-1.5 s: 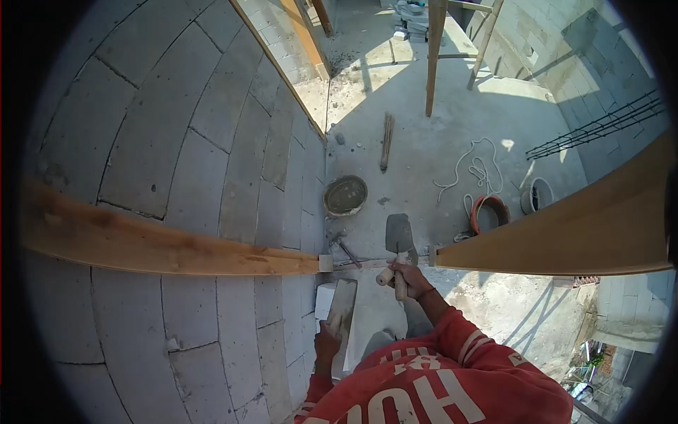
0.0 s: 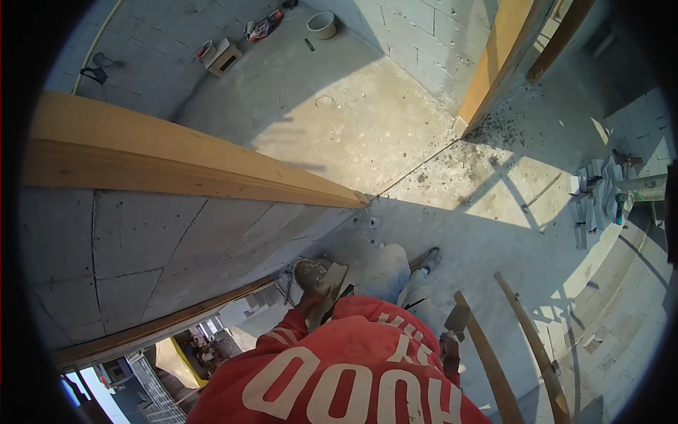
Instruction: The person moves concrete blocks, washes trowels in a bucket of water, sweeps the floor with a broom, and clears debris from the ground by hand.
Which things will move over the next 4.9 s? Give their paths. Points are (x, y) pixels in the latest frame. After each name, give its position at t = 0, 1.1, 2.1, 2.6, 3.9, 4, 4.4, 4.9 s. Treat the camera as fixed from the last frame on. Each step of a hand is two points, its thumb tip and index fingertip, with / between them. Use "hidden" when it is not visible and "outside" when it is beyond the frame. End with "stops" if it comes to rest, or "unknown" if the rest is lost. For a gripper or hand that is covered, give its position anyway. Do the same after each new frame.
wooden plastering float: (328, 291) (374, 169) (213, 195) (226, 213) hidden hidden hidden hidden
square-bladed trowel with wooden handle: (457, 321) (395, 52) (206, 194) (236, 220) (235, 223) stops
round-tipped trowel with wooden handle: hidden hidden (206, 198) hidden hidden hidden (239, 222) (244, 217)
left hand: (330, 289)/(325, 289) (389, 170)/(395, 181) (219, 189)/(220, 202) (226, 208)/(227, 217) (231, 217)/(239, 212) (233, 217)/(240, 212) (238, 219)/(237, 215) (239, 216)/(243, 213)
right hand: (443, 334)/(444, 333) (412, 59)/(414, 59) (211, 174)/(212, 175) (237, 204)/(239, 206) (225, 210)/(226, 212) (227, 210)/(229, 211) (236, 213)/(242, 212) (243, 212)/(245, 212)

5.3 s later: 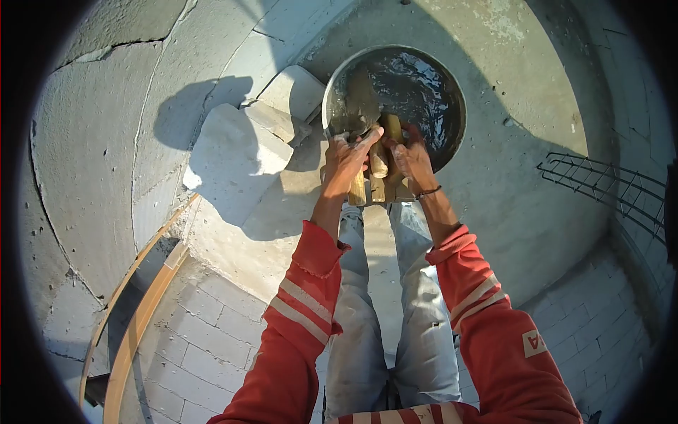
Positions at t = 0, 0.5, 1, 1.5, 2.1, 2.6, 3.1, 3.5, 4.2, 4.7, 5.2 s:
wooden plastering float: (390, 159) (405, 144) hidden hidden hidden (436, 135) (436, 135) (436, 135) (436, 135) (436, 135) hidden
square-bladed trowel with wooden handle: (347, 114) (375, 121) (374, 128) (376, 134) (341, 132) (342, 140) (346, 143) (351, 131) (391, 136) (502, 135) hidden
round-tipped trowel with wooden handle: (361, 103) hidden hidden hidden hidden hidden (377, 148) (398, 133) (408, 116) hidden hidden
left hand: (381, 134)/(368, 138) (387, 131)/(381, 140) (377, 134)/(375, 135) (379, 136)/(379, 136) (369, 171)/(350, 165) (360, 188)/(350, 177) (362, 186)/(359, 186) (363, 182)/(356, 179) (398, 188)/(388, 190) (450, 286)/(408, 257) outside
right hand: (391, 139)/(389, 130) (404, 130)/(405, 122) (379, 125)/(383, 115) (375, 130)/(375, 125) (387, 137)/(387, 133) (385, 145)/(388, 141) (389, 146)/(395, 140) (416, 202)/(428, 183) (438, 187)/(454, 179) (612, 272)/(595, 253) unknown

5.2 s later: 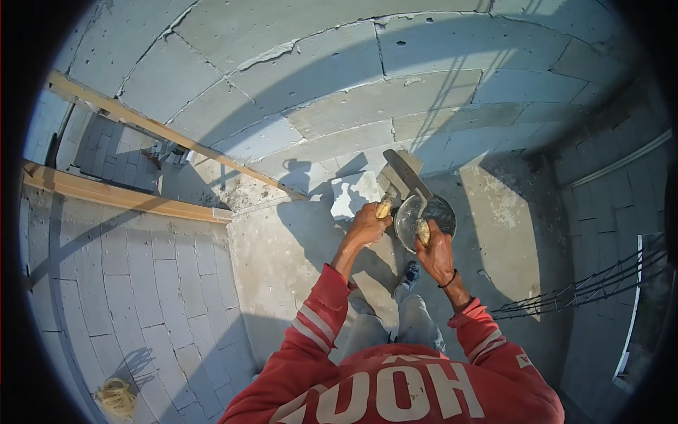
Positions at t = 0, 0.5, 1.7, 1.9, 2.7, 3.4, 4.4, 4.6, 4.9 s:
square-bladed trowel with wooden handle: (398, 177) (280, 275) (243, 338) (247, 341) (274, 309) hidden (304, 356) (308, 350) (331, 333)
round-tipped trowel with wooden handle: (406, 173) (314, 277) (269, 292) (265, 303) (288, 325) hidden (300, 355) (303, 346) (328, 332)
small white plastic bucket: hidden (264, 386) (264, 386) (264, 386) (264, 386) (264, 386) (263, 381) (258, 374) (282, 354)
left hand: (391, 220)/(386, 221) (292, 324)/(290, 324) (252, 375)/(264, 380) (257, 374)/(271, 375) (284, 364)/(286, 357) (307, 405)/(310, 404) (259, 389)/(259, 391) (254, 375)/(256, 375) (271, 365)/(272, 362)
right hand: (420, 236)/(425, 229) (334, 311)/(328, 301) (305, 338)/(305, 327) (304, 346)/(298, 332) (288, 334)/(290, 333) (357, 315)/(361, 315) (311, 374)/(315, 370) (312, 369)/(317, 366) (332, 362)/(336, 357)

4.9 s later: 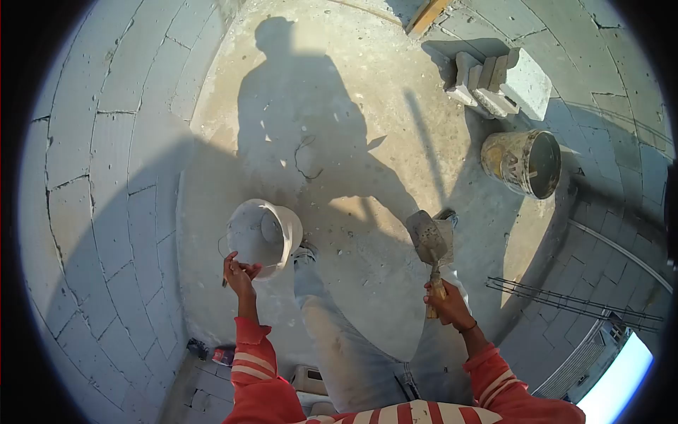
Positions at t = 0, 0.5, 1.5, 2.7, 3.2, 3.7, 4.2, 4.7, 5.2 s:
square-bladed trowel with wooden handle: (441, 242) (525, 243) (533, 200) stops
round-tipped trowel with wooden handle: (425, 235) (509, 234) (519, 204) stops
small white plastic bucket: (263, 238) (459, 167) (527, 162) (494, 200) (485, 200) (481, 206) (480, 207) (476, 215) (472, 224)
large cement-stained pail: (521, 162) (521, 162) (521, 162) (524, 175) (517, 183) (515, 185) (515, 185) (515, 185) (507, 194)
left hand: (235, 260)/(238, 252) (447, 175)/(449, 172) (537, 171)/(532, 162) (493, 199)/(486, 194) (483, 205)/(479, 197) (479, 213)/(476, 203) (475, 215)/(472, 205) (479, 224)/(472, 215) (477, 225)/(470, 217)
right hand: (426, 298)/(428, 288) (517, 257)/(516, 256) (553, 208)/(552, 205) (554, 158)/(553, 155) (548, 168)/(548, 164) (544, 168)/(545, 164) (543, 169)/(544, 164) (542, 169)/(543, 163) (531, 182)/(536, 174)

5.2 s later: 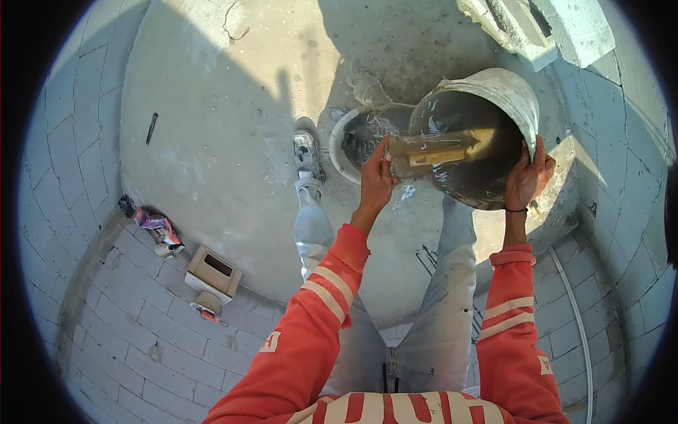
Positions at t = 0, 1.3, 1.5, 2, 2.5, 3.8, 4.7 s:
large cement-stained pail: (474, 140) (490, 140) (506, 135) (537, 125) (537, 120) (537, 120) hidden
left hand: (389, 153)/(387, 136) (399, 158)/(398, 144) (394, 161)/(398, 155) (348, 170)/(334, 154) (343, 148)/(349, 129) (53, 185)/(62, 188) unknown
right hand: (524, 144)/(537, 135) (545, 138)/(553, 129) (565, 133)/(569, 122) (586, 119)/(587, 119) (519, 235)/(518, 232) unknown

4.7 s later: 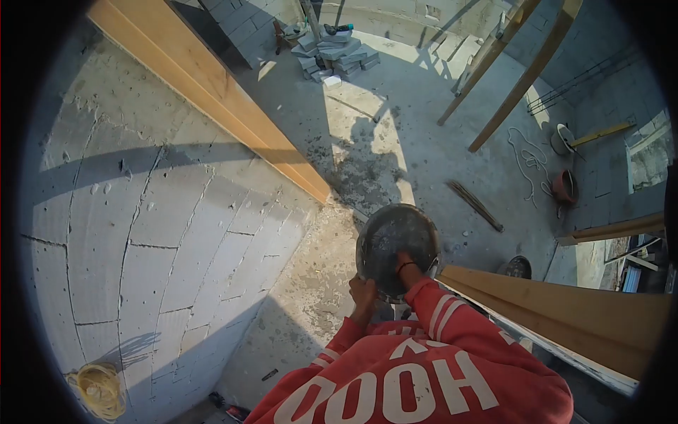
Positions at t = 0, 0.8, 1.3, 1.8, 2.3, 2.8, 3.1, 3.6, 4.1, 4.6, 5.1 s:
small white plastic bucket: (397, 251) (371, 134) (395, 88) (404, 78) (412, 80) (427, 102) (475, 117) (574, 194) (609, 263) (618, 268) (627, 262)
left hand: (368, 280)/(367, 276) (353, 154)/(353, 156) (385, 106)/(382, 113) (395, 90)/(394, 93) (394, 89)/(394, 90) (405, 99)/(403, 101) (456, 104)/(453, 105) (569, 176)/(568, 172) (611, 243)/(609, 242) (619, 255)/(616, 255) (626, 261)/(624, 261)
right hand: (395, 243)/(390, 242) (369, 125)/(365, 125) (391, 100)/(389, 106) (404, 69)/(401, 72) (455, 38)/(452, 40) (476, 225)/(474, 229) (461, 237)/(461, 242) (559, 272)/(556, 272) (612, 268)/(610, 267) (641, 252)/(639, 249) (639, 249)/(638, 245)

